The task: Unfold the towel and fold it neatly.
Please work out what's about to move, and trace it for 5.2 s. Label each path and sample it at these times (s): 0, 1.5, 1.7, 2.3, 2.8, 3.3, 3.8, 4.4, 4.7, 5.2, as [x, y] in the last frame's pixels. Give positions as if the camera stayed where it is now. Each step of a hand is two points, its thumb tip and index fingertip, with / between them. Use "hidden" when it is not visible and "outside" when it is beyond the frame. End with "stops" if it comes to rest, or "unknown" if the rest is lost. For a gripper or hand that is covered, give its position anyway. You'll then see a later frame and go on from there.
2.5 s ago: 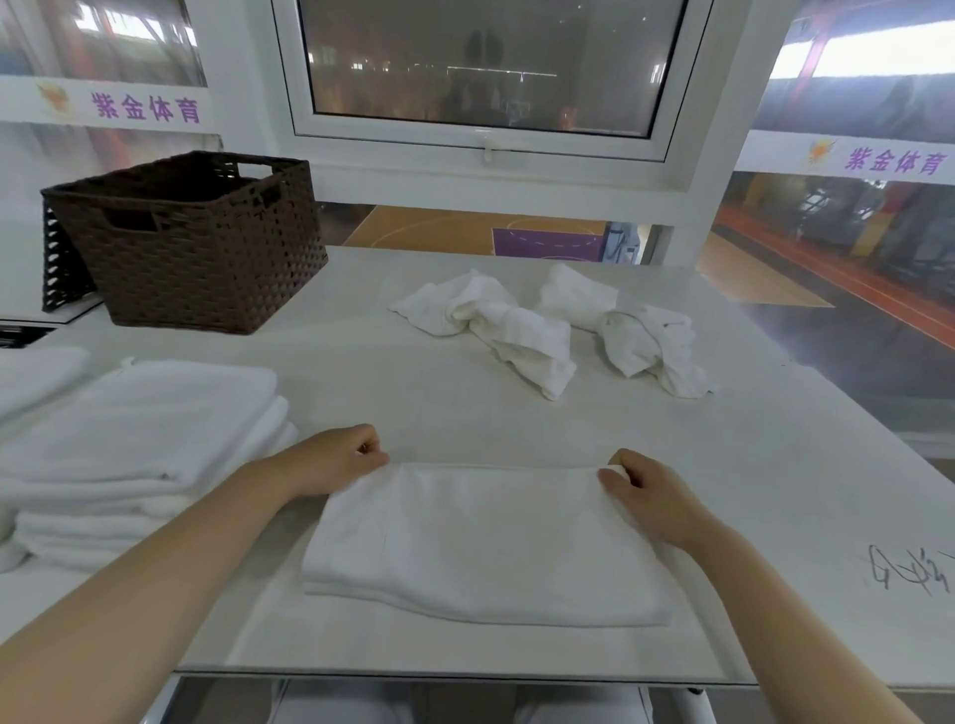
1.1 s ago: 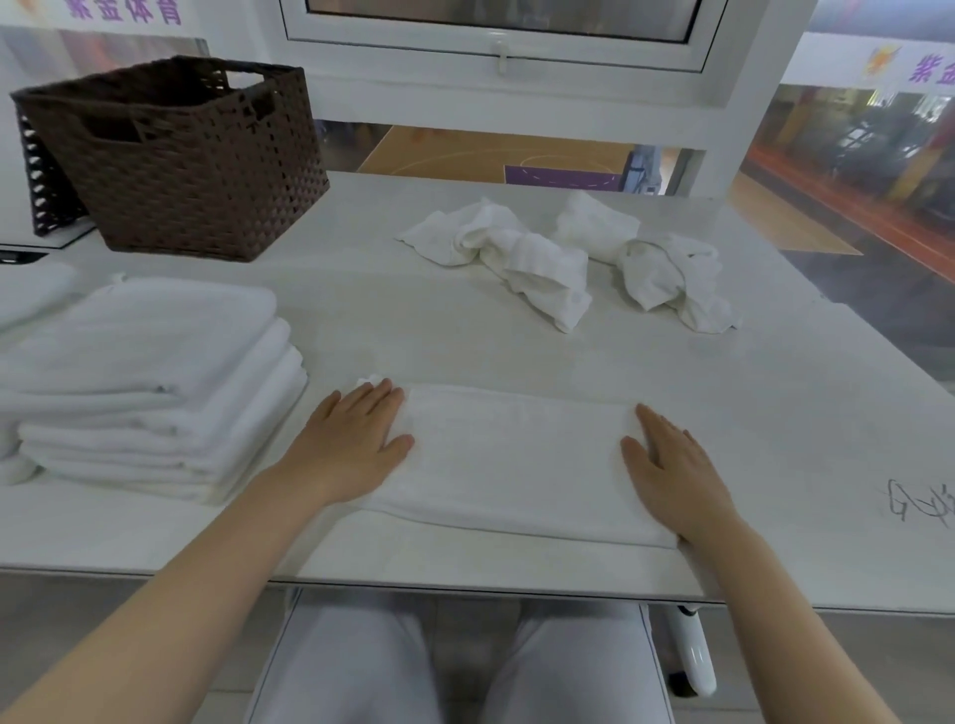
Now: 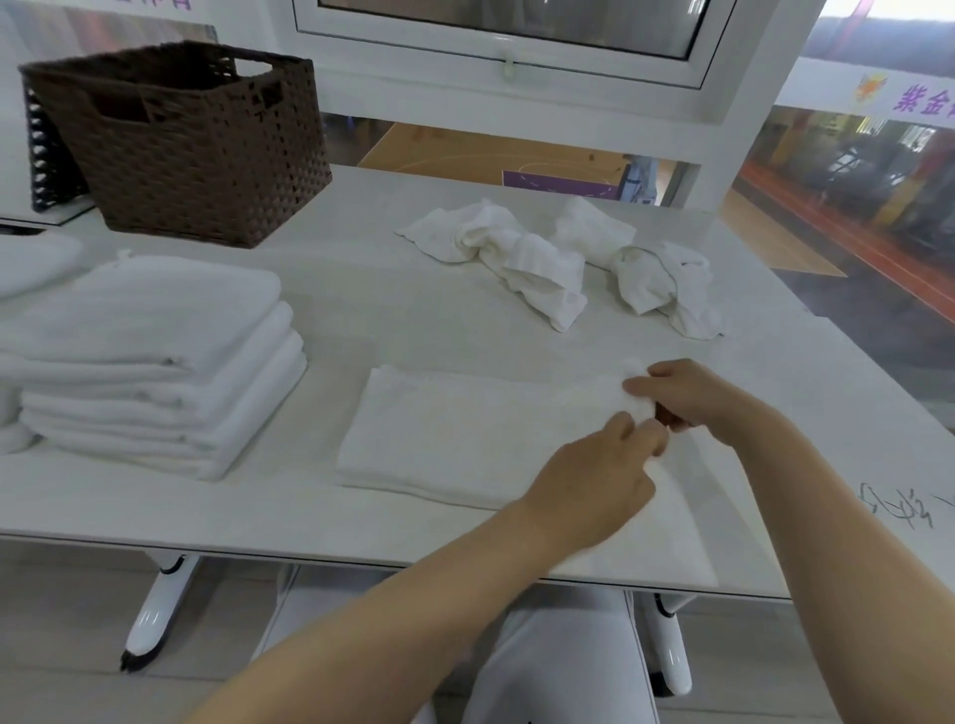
white towel: [492, 437] [402, 428] [430, 430] [427, 433] [413, 426] [362, 422] [371, 421] [382, 365] stops
left hand: [628, 470]/[645, 447] [370, 394]/[374, 366] [417, 387]/[423, 396] [426, 403]/[435, 371] [382, 440]/[355, 400] [320, 441]/[322, 397] [325, 416]/[316, 442] [556, 408]/[542, 374] [555, 398]/[547, 371] [533, 389]/[527, 352]
right hand: [624, 387]/[648, 400] [450, 343]/[441, 342] [464, 379]/[464, 364] [449, 415]/[463, 378] [470, 443]/[482, 400] [412, 442]/[430, 399] [481, 435]/[479, 397] [576, 369]/[574, 347] [566, 338]/[576, 310] [578, 321]/[570, 323]

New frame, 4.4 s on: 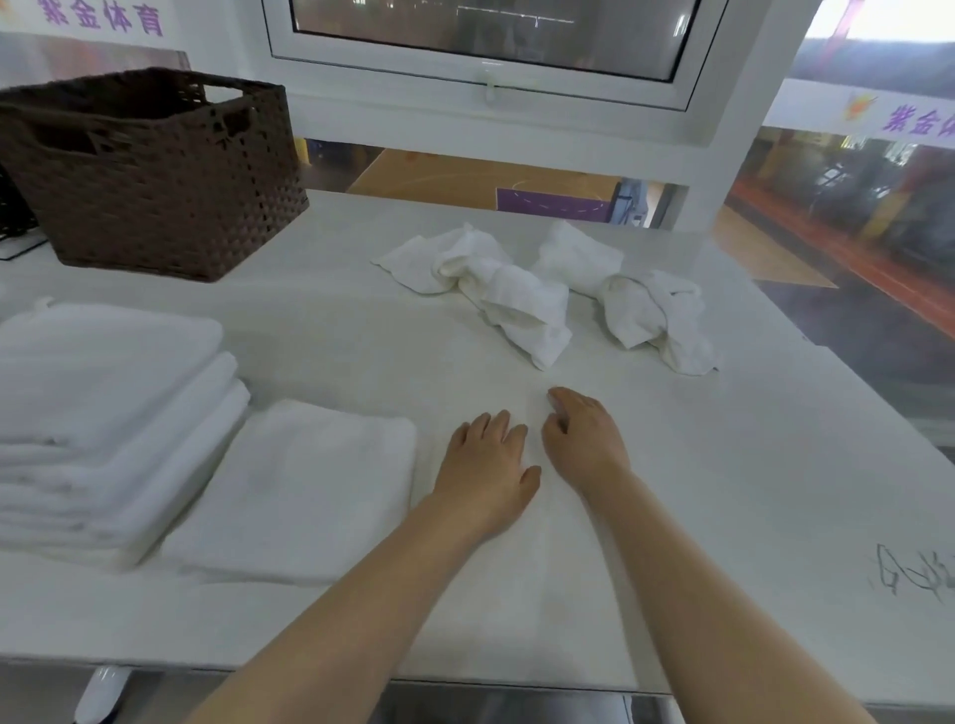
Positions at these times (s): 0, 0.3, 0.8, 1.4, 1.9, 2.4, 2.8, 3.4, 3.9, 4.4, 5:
white towel with gold lettering: [488, 287] [490, 283] [486, 299] [481, 332] [484, 333] [489, 371] [488, 369] [554, 371] [539, 363] [532, 364] [522, 390]
left hand: [534, 463]/[520, 421] [531, 454]/[525, 418] [509, 441]/[502, 398] [491, 434]/[492, 422] [493, 438]/[511, 391] [486, 424]/[474, 377] [499, 410]/[495, 421] [481, 404]/[471, 355] [510, 357]/[515, 368] [481, 362]/[468, 360] [400, 412]/[408, 381]
right hand: [557, 416]/[555, 389] [547, 378]/[558, 347] [558, 363]/[549, 364] [562, 438]/[556, 416] [592, 418]/[580, 408] [587, 422]/[570, 411] [538, 422]/[541, 398] [670, 429]/[657, 413] [596, 410]/[594, 400] [597, 411]/[610, 388] [586, 415]/[587, 407]

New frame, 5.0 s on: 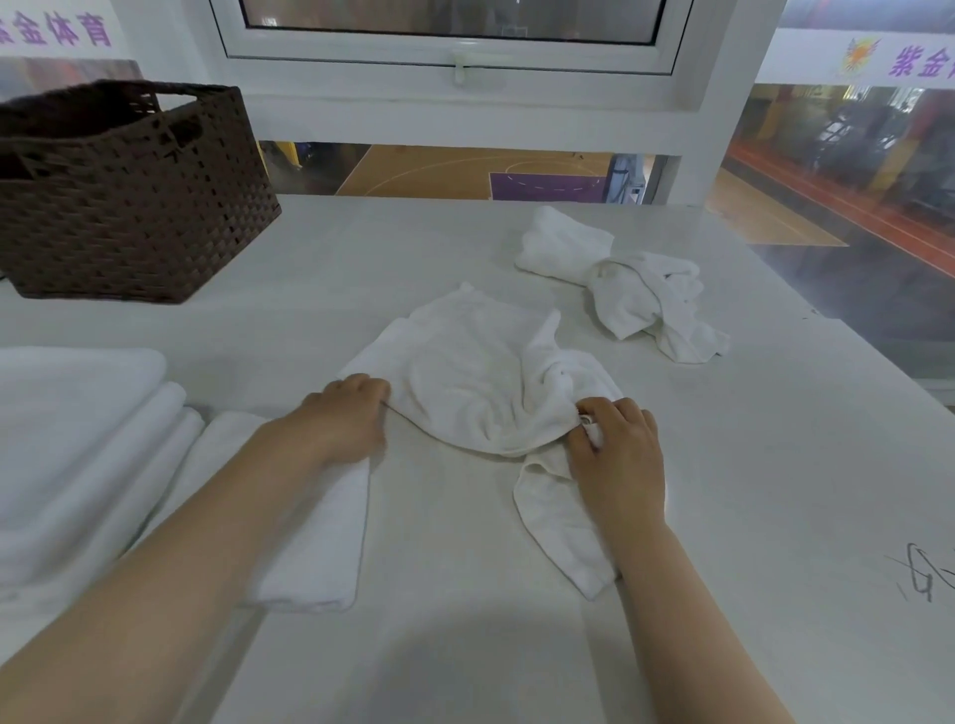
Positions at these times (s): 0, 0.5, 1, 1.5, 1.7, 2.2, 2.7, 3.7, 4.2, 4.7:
white towel with gold lettering: [507, 396] [509, 394] [532, 428] [509, 451] [505, 451] [502, 456] [477, 458] [541, 456] [570, 445] [520, 263]
left hand: [376, 432]/[385, 396] [359, 379]/[369, 374] [442, 400]/[434, 414] [476, 514]/[481, 523] [486, 520]/[485, 533] [494, 534]/[478, 532] [483, 545]/[473, 544] [483, 555]/[471, 555] [391, 333]/[385, 327] [297, 37]/[293, 18]
right hand: [575, 422]/[575, 413] [604, 452]/[589, 393] [637, 468]/[657, 461] [506, 528]/[499, 538] [500, 528]/[491, 532] [527, 544]/[490, 533] [566, 475]/[566, 447] [717, 315]/[683, 310] [817, 195]/[800, 209] [858, 118]/[829, 87]

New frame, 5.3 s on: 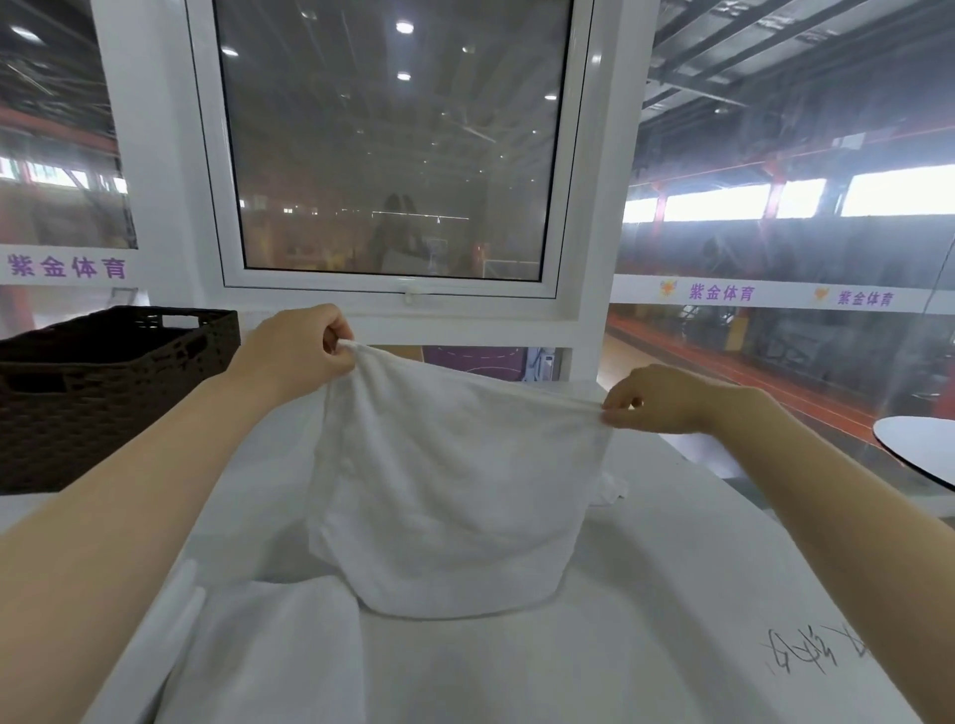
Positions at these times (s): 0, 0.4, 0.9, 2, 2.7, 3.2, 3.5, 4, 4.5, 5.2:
white towel with gold lettering: [455, 485] [478, 455] [493, 452] [509, 543] [502, 459] [531, 478] [589, 558] [542, 638] [543, 606] [553, 608]
left hand: [350, 348]/[350, 347] [347, 358]/[345, 356] [333, 319]/[343, 322] [409, 426]/[408, 429] [370, 341]/[372, 342] [381, 335]/[384, 334] [434, 420]/[448, 426] [447, 491]/[442, 496] [442, 532]/[435, 513] [388, 684]/[399, 695]
right hand: [604, 419]/[611, 427] [614, 350]/[635, 371] [632, 310]/[624, 332] [625, 445]/[620, 450] [642, 360]/[642, 369] [681, 336]/[673, 346] [707, 385]/[695, 394] [648, 513]/[638, 516] [620, 556]/[605, 531] [441, 698]/[450, 688]

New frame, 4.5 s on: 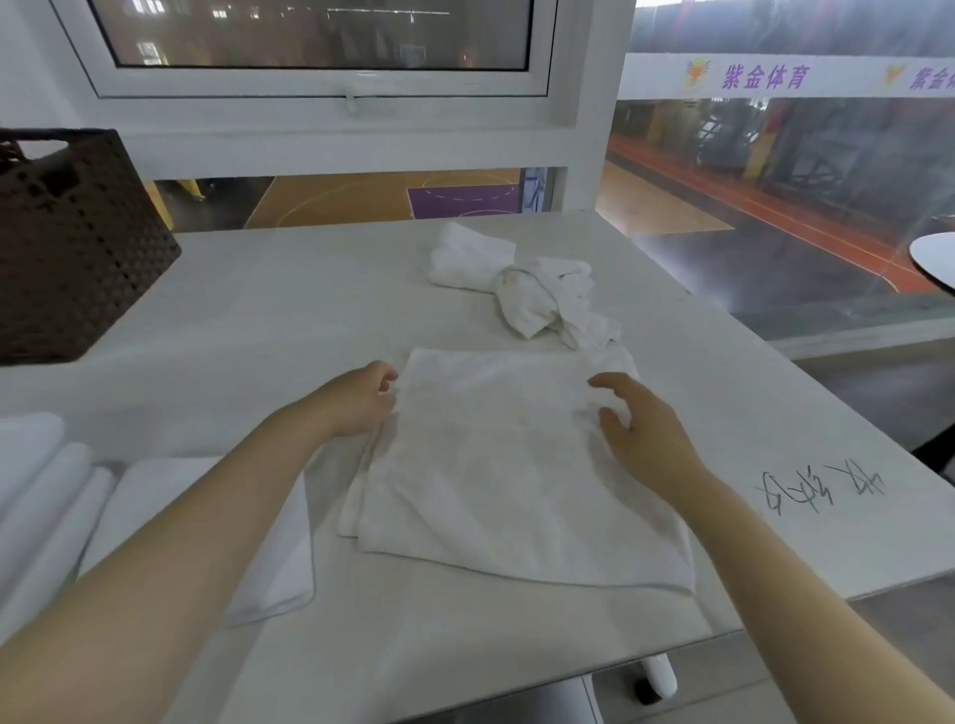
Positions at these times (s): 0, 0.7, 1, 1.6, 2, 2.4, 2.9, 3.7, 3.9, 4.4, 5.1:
white towel with gold lettering: [515, 463] [521, 470] [526, 469] [505, 489] [503, 491] [503, 488] [495, 480] [429, 365] [404, 346] [488, 369] [478, 414]
left hand: [398, 392]/[392, 371] [338, 554]/[347, 566] [339, 552]/[340, 557] [331, 585]/[337, 583] [338, 586]/[336, 556] [340, 599]/[340, 585] [349, 536]/[341, 544] [191, 130]/[201, 145] [167, 116]/[184, 134] [252, 182]/[274, 188] [340, 291]/[343, 299]
right hand: [605, 409]/[589, 382] [400, 559]/[407, 553] [439, 441]/[449, 476] [374, 486]/[378, 505] [348, 556]/[359, 564] [456, 576]/[427, 554] [685, 543]/[645, 517] [704, 235]/[670, 263] [651, 263]/[702, 309] [719, 120]/[691, 132] [613, 305]/[607, 295]

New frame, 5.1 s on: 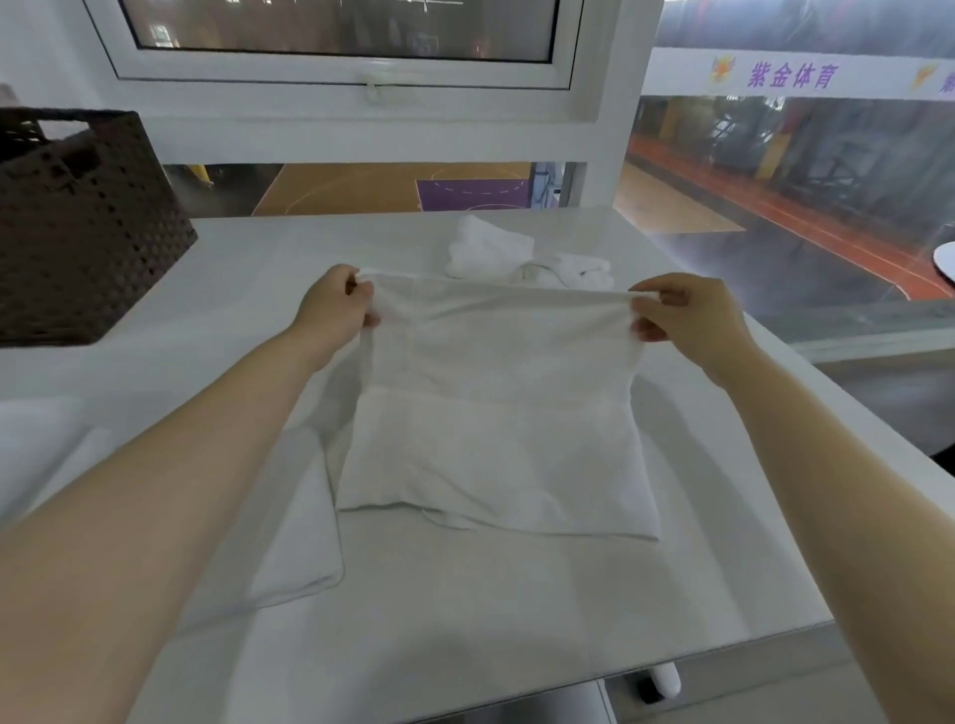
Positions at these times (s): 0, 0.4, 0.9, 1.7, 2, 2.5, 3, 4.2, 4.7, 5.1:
white towel with gold lettering: [500, 411] [505, 444] [506, 463] [515, 468] [522, 457] [526, 449] [521, 470] stops
left hand: [363, 281]/[366, 290] [356, 399]/[356, 397] [354, 495]/[352, 484] [373, 464]/[383, 458] [388, 489]/[398, 475] [390, 450]/[385, 458] [369, 531]/[380, 521] [368, 427]/[377, 416] [358, 402]/[364, 398] [338, 414]/[357, 423]
right hand: [642, 304]/[636, 294] [661, 428]/[658, 423] [654, 535]/[651, 524] [661, 515]/[639, 508] [664, 509]/[643, 503] [662, 507]/[642, 502] [661, 525]/[651, 519] [486, 468]/[470, 438] [483, 462]/[468, 438] [459, 508]/[444, 482]

